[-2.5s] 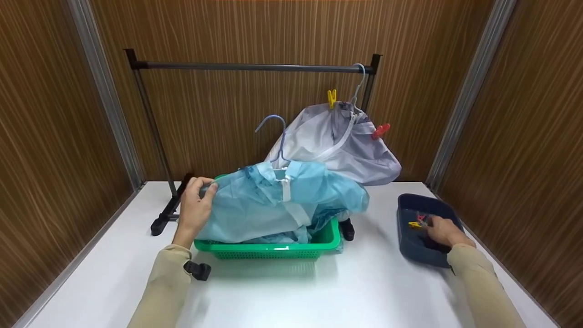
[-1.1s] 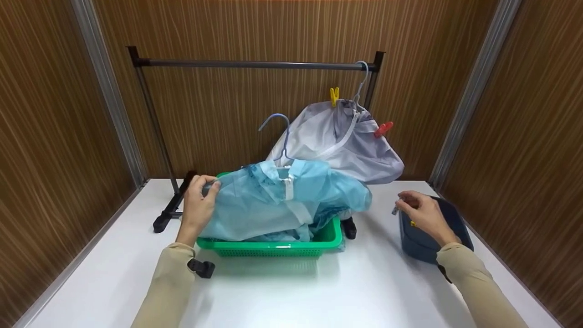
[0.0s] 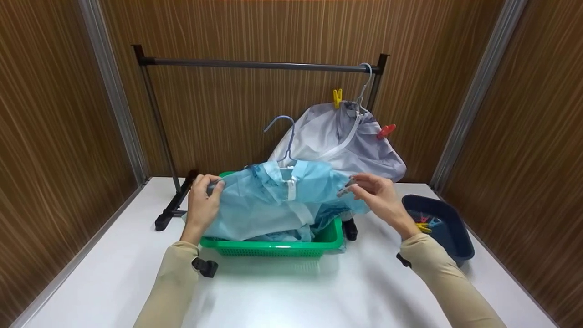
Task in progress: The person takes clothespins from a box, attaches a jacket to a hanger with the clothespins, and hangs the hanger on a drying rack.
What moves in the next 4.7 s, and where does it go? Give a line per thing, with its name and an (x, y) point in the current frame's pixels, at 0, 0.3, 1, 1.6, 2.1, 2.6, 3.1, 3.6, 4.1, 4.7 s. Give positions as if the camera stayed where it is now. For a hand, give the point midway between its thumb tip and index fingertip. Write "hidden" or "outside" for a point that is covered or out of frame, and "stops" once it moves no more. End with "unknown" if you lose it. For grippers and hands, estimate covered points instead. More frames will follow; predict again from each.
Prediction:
blue wire hanger: (288, 158) (288, 157) (288, 153) (293, 136) (294, 139) (294, 147) (290, 143) (288, 155) stops
gray clothespin: (345, 190) (325, 187) (281, 171) (260, 158) (260, 164) (260, 165) (254, 164) stops
right hand: (357, 181) (337, 179) (292, 164) (269, 152) (264, 157) (261, 161) (267, 159) (294, 170) (331, 176) (366, 186)

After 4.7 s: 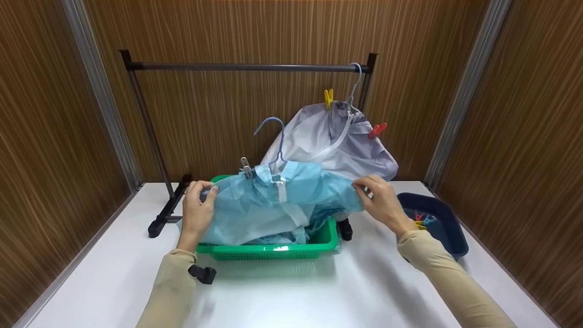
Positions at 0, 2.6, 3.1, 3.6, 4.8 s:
yellow clothespin: (419, 225) (412, 235) hidden hidden (372, 208)
right hand: (359, 185) (421, 236) unknown

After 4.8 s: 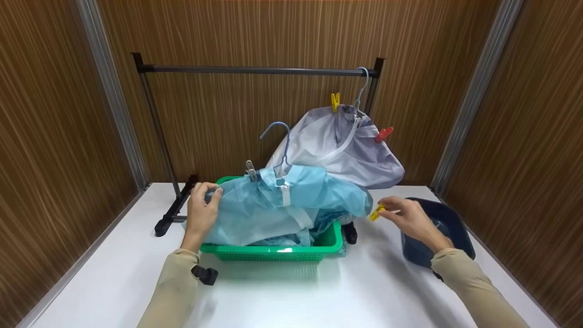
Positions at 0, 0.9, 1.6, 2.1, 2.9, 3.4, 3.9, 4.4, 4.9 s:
light blue jacket: (281, 207) (281, 207) (281, 207) (282, 207) (280, 204) (281, 205) (287, 202) (287, 196) (290, 192)
blue wire hanger: (285, 163) (285, 163) (286, 164) (285, 163) (280, 158) (283, 160) (293, 158) (298, 149) (308, 142)
gray clothespin: (251, 170) (251, 170) (251, 170) (251, 170) (251, 170) (251, 170) (258, 164) (265, 150) (278, 140)
yellow clothespin: (377, 212) (345, 184) (325, 170) (322, 173) (322, 167) (322, 167) (334, 165) (338, 162) (346, 161)
left hand: (227, 186) (226, 187) (226, 187) (225, 186) (220, 183) (222, 183) (227, 190) (233, 214) (238, 230)
right hand: (384, 206) (357, 178) (333, 164) (329, 167) (337, 179) (345, 184) (355, 181) (359, 180) (364, 182)

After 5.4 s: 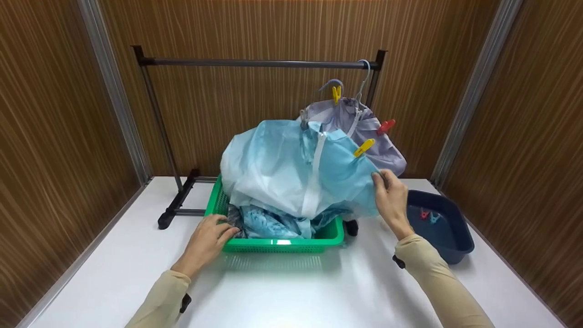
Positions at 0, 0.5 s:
light blue jacket: (301, 178) (315, 169)
blue wire hanger: (330, 120) (351, 104)
gray clothespin: (304, 119) (324, 104)
yellow clothespin: (364, 148) (381, 132)
right hand: (378, 172) (393, 159)

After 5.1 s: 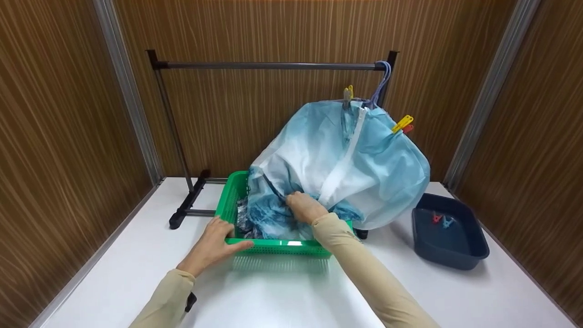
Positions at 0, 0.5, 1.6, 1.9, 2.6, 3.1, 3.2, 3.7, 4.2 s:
light blue jacket: (335, 168) (342, 166) (354, 163) (352, 166) (350, 167) (350, 167) (350, 167) (351, 167) (355, 165)
green plastic basket: (285, 218) (285, 216) (275, 213) stops
lavender jacket: (243, 219) (272, 212) (305, 206) (293, 211) (286, 213) (288, 214) (287, 213) (290, 213) (301, 200)
left hand: (246, 240) (245, 240) (234, 237) stops
right hand: (297, 205) (322, 182) (354, 179) (337, 184) (318, 206) (328, 202) (324, 203) (328, 204) (338, 177)

